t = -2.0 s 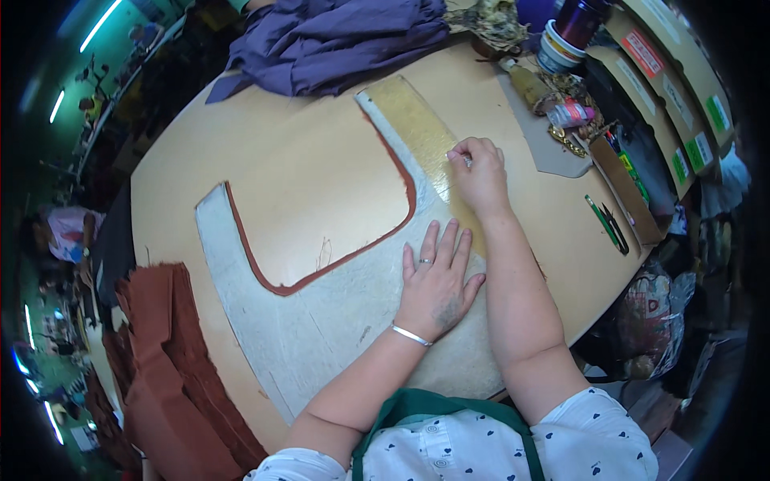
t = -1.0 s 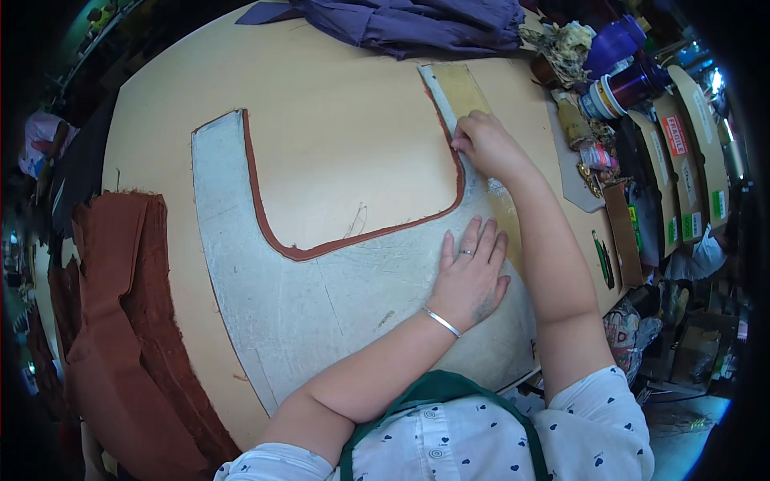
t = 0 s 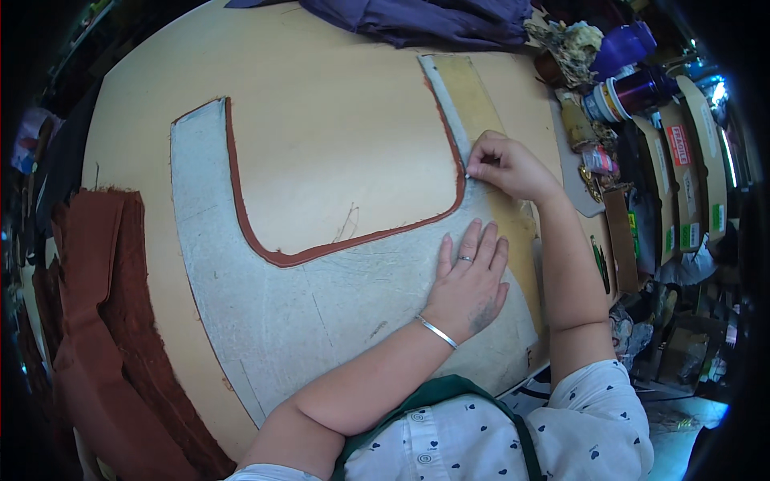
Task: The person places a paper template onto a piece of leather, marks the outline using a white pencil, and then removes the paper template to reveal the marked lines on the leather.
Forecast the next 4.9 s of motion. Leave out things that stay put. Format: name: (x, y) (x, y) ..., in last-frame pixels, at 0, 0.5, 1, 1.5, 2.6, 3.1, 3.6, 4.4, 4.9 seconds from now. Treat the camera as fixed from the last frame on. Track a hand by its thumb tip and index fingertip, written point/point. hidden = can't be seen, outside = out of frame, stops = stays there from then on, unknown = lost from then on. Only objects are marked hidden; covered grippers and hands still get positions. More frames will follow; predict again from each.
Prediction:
grey U-shaped paper template with yellow taped edge: (361, 298) (361, 298) (361, 298) (361, 298) (361, 298) (361, 298) (361, 298) (361, 298) (386, 320)
small white marking pencil: (467, 176) (461, 175) (458, 130) (468, 170) (560, 244) (503, 154) (520, 216) (570, 315) (544, 278)
right hand: (470, 167)/(474, 164) (466, 172)/(471, 166) (462, 125)/(468, 123) (475, 164)/(479, 164) (567, 238)/(563, 243) (512, 154)/(510, 151) (529, 217)/(525, 214) (573, 315)/(573, 314) (554, 269)/(550, 272)

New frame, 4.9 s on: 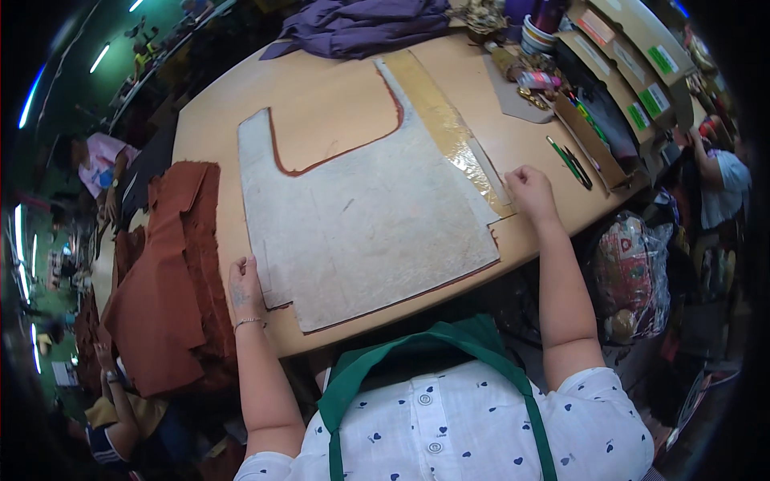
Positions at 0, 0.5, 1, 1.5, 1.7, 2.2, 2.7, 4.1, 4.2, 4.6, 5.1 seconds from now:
grey U-shaped paper template with yellow taped edge: (367, 216) (369, 212) (396, 208) (396, 207) (391, 208) (393, 211) (401, 205) (429, 187) (423, 186) (415, 202) (399, 208)
rust-brown U-shaped leather piece: (343, 154) (343, 154) (343, 154) (343, 154) (368, 153) (364, 157) (215, 234) (181, 473) stops
rust-brown U-shaped leather piece: (150, 307) (150, 307) (150, 307) (150, 307) (150, 307) (150, 307) (150, 307) (150, 307) (150, 307) (168, 316) (150, 314)
left hand: (249, 251)/(248, 254) (248, 243)/(255, 248) (269, 252)/(257, 246) (278, 244)/(277, 241) (269, 248)/(273, 238) (277, 231)/(284, 218) (185, 235)/(193, 218) outside (169, 456)/(166, 460) (190, 247)/(172, 248) (164, 243)/(158, 246)
right hand: (511, 165)/(512, 172) (488, 150)/(498, 164) (521, 169)/(536, 176) (514, 153)/(532, 169) (512, 156)/(531, 172) (508, 162)/(526, 171) (506, 158)/(529, 164) (524, 151)/(545, 157) (521, 152)/(541, 159) (518, 157)/(536, 165) (516, 165)/(531, 171)

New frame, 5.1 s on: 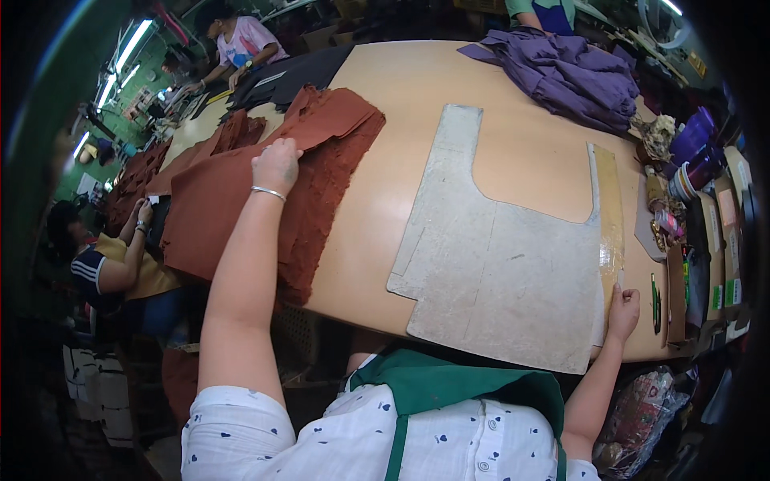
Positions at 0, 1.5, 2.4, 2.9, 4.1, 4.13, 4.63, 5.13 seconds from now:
rust-brown U-shaped leather piece: (229, 198) (217, 210) (269, 218) (523, 298) (514, 262) (509, 248) (503, 177) (492, 249)
left hand: (299, 149)/(290, 147) (99, 203)/(102, 198) (173, 205)/(178, 205) (211, 205)/(197, 202) (430, 163)/(435, 159) (426, 134)/(430, 134) (332, 120)/(332, 118) (383, 233)/(377, 210)
right hand: (619, 283)/(625, 294) (622, 276)/(628, 287) (327, 230)/(326, 209) (641, 268)/(626, 270) (653, 251)/(643, 242) (653, 228)/(644, 220) (638, 216)/(626, 203) (595, 279)/(594, 272)

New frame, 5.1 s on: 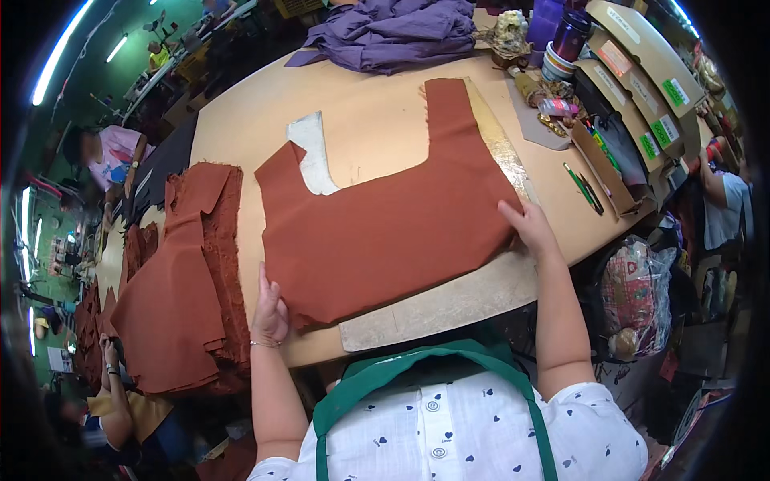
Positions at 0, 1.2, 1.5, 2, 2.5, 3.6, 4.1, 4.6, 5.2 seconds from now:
rust-brown U-shaped leather piece: (385, 234) (410, 253) (407, 242) (401, 257) (401, 269) (393, 271) (393, 271) (393, 271) (401, 263)
black thread snips: (591, 194) (591, 194) (591, 194) (593, 188) (573, 215) (379, 208) (378, 208) (386, 181) (488, 167)
left hand: (278, 279)/(269, 258) (395, 298)/(383, 261) (438, 335)/(445, 291) (442, 332)/(445, 323) (450, 344)/(446, 337) (396, 292)/(387, 262) (395, 293)/(386, 263) unknown
right hand: (499, 205)/(498, 198) (547, 183)/(550, 179) (587, 197)/(593, 186) (591, 196)/(595, 189) (576, 207)/(570, 191) (385, 211)/(395, 200) (384, 210)/(394, 201) (391, 189)/(400, 183) (483, 169)/(490, 165)

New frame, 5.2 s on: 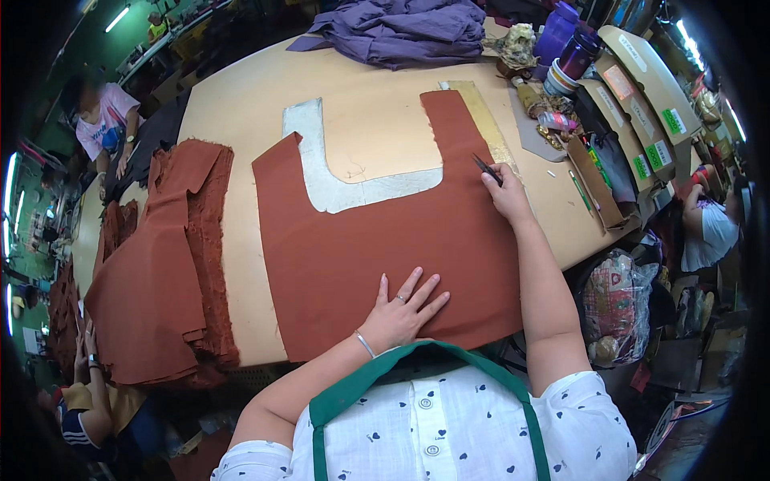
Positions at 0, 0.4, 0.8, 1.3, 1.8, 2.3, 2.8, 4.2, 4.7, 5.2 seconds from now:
black thread snips: (488, 171) (466, 179) (452, 174) (448, 170) (450, 169) (454, 162) (452, 173) (450, 171) (464, 158) (485, 166)
left hand: (434, 338)/(444, 291) (431, 329)/(436, 314) stops
right hand: (482, 173)/(487, 170) (465, 181)/(476, 176) (449, 179)/(463, 175) (446, 174)/(458, 170) (447, 175)/(460, 171) (450, 168)/(461, 166) (451, 175)/(464, 171) (448, 174)/(461, 173) (460, 160)/(468, 158) (480, 166)/(485, 162)

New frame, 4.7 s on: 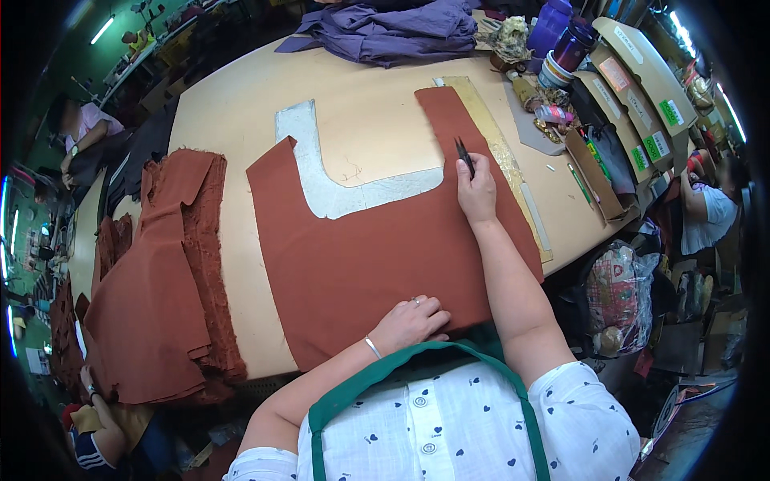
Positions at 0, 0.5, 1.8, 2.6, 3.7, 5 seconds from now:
black thread snips: (464, 158) (484, 165) (442, 151) (442, 148) (435, 137) (437, 145)
left hand: (445, 333)/(444, 316) (446, 164)/(453, 147) (430, 142)/(428, 140) (426, 133)/(425, 129) (426, 128)/(422, 128) (420, 119)/(419, 116)
right hand: (459, 159)/(467, 156) (480, 165)/(485, 160) (443, 160)/(453, 153) (442, 157)/(452, 151) (437, 145)/(446, 140) (435, 151)/(446, 146)

